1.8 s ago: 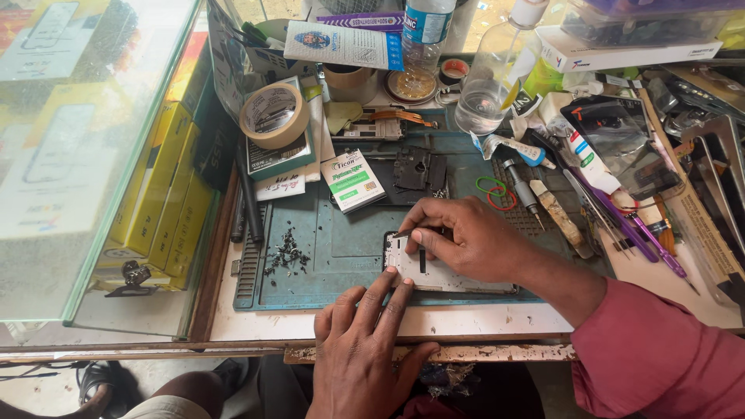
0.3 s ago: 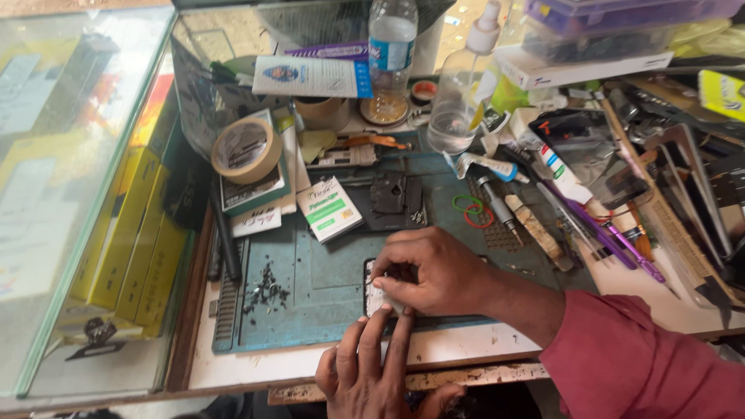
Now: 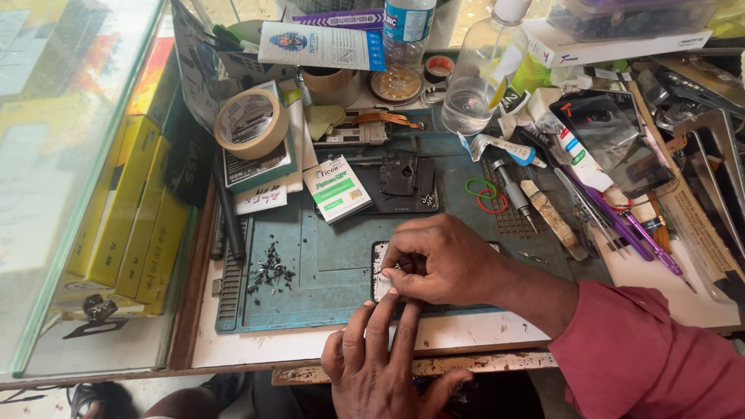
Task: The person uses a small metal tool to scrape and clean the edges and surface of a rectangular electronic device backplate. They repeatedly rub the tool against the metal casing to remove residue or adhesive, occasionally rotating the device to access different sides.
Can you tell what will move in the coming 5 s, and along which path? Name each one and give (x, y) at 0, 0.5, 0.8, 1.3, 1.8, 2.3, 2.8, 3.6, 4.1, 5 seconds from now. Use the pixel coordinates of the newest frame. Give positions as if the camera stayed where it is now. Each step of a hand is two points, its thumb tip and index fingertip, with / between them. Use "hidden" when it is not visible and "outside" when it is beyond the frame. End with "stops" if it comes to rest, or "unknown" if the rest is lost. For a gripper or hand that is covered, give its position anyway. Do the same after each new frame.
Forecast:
small metal scraping blade: (388, 270) (390, 270) (388, 265) (385, 262) (389, 248) (389, 246) (388, 246) (386, 250) (385, 254) (386, 274)
right hand: (387, 276)/(394, 269) (386, 277)/(396, 270) (383, 276)/(394, 265) (383, 268)/(395, 262) (387, 253)/(397, 251) (385, 252)/(396, 248) (388, 252)/(397, 248) (386, 255)/(397, 252) (384, 261)/(397, 255) (390, 287)/(400, 275)

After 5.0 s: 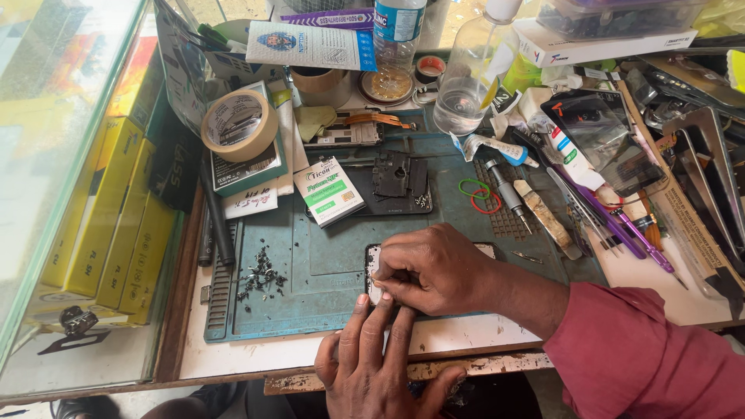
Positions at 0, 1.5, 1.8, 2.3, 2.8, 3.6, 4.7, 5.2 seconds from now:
left hand: (457, 367)/(401, 308) (456, 366)/(401, 307) (457, 366)/(402, 304) (456, 366)/(401, 305) (456, 366)/(402, 305) (455, 365)/(401, 301) (452, 363)/(399, 302) (377, 322)/(349, 293)
right hand: (385, 290)/(394, 278) (377, 282)/(392, 276) (375, 276)/(390, 270) (379, 282)/(391, 275) (378, 277)/(393, 271) (376, 270)/(389, 265) (383, 287)/(392, 276) (379, 287)/(389, 279)

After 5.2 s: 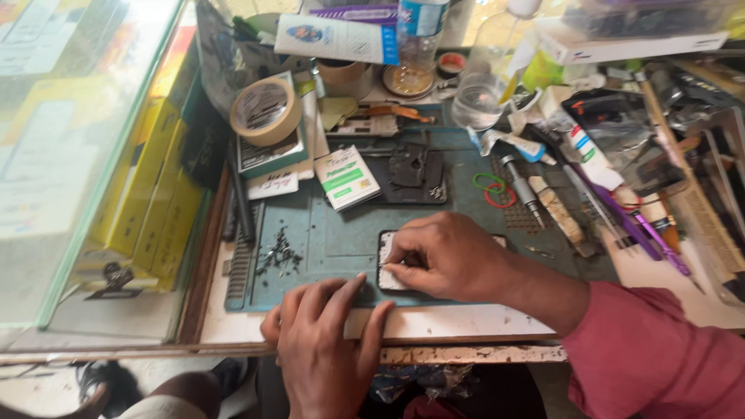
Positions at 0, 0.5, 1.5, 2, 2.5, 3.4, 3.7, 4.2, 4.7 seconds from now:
small metal scraping blade: (388, 265) (386, 268) (389, 288) (384, 266) (386, 286) (383, 283) (384, 284) (397, 286) (423, 285)
left hand: (388, 307)/(361, 277) (367, 288)/(369, 276) (367, 285)/(372, 270) (367, 290)/(369, 279) (369, 292)/(371, 280) (367, 291)/(369, 276) (370, 282)/(364, 278) stops
right hand: (391, 274)/(401, 266) (390, 276)/(396, 271) (395, 292)/(400, 285) (387, 273)/(396, 267) (394, 291)/(388, 285) (390, 287)/(383, 277) (392, 288)/(385, 282) (412, 289)/(398, 285) (446, 281)/(427, 282)

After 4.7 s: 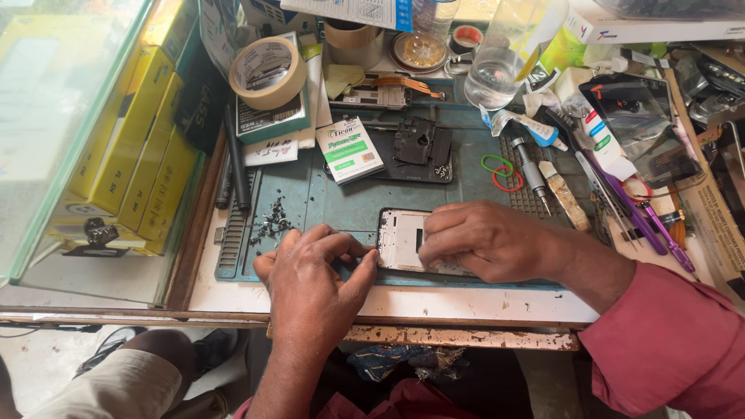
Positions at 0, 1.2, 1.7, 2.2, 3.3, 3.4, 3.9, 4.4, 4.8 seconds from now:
small metal scraping blade: (425, 264) (435, 266) (394, 235) (399, 246) (399, 237) (398, 239) (393, 247) (391, 231) (393, 223)
left hand: (375, 259)/(362, 255) (378, 258)/(364, 257) (395, 297)/(376, 265) (453, 347)/(415, 278) (459, 355)/(408, 273) stops
right hand: (449, 262)/(430, 262) (447, 265)/(441, 261) (398, 242)/(401, 234) (393, 254)/(398, 251) (391, 242)/(401, 239) (392, 244)/(402, 244) (393, 253)/(400, 251) (390, 237)/(397, 231) (391, 228)/(402, 224)

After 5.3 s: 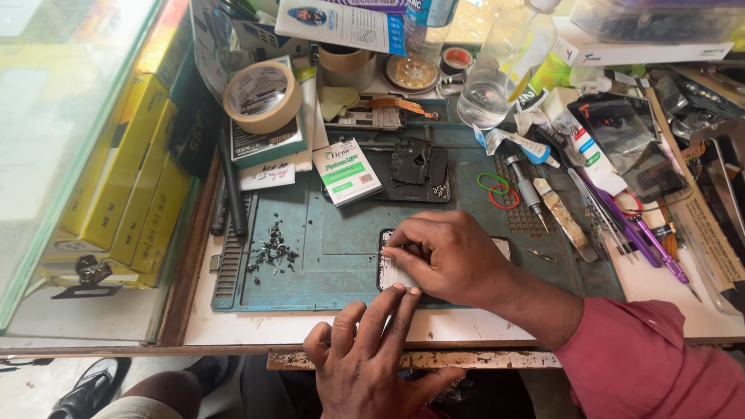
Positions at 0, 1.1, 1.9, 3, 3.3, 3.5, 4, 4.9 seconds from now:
right hand: (389, 255)/(396, 249) (394, 267)/(401, 261) (388, 269)/(399, 265) (390, 266)/(401, 262) (389, 258)/(401, 253) (392, 247)/(402, 242) stops

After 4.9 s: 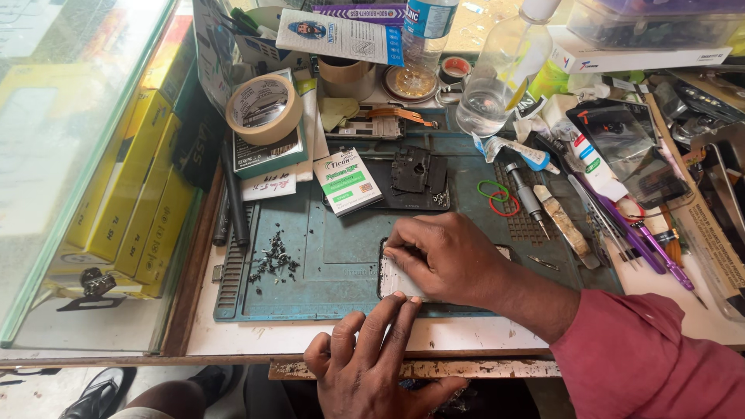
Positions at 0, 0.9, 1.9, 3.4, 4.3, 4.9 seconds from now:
small metal scraping blade: (389, 248) (389, 239) (380, 241) (388, 267) (388, 276) (382, 273)
right hand: (390, 255)/(399, 250) (389, 244)/(399, 243) (388, 246)/(397, 241) (395, 272)/(390, 263) (396, 287)/(393, 274) (382, 277)/(387, 271)

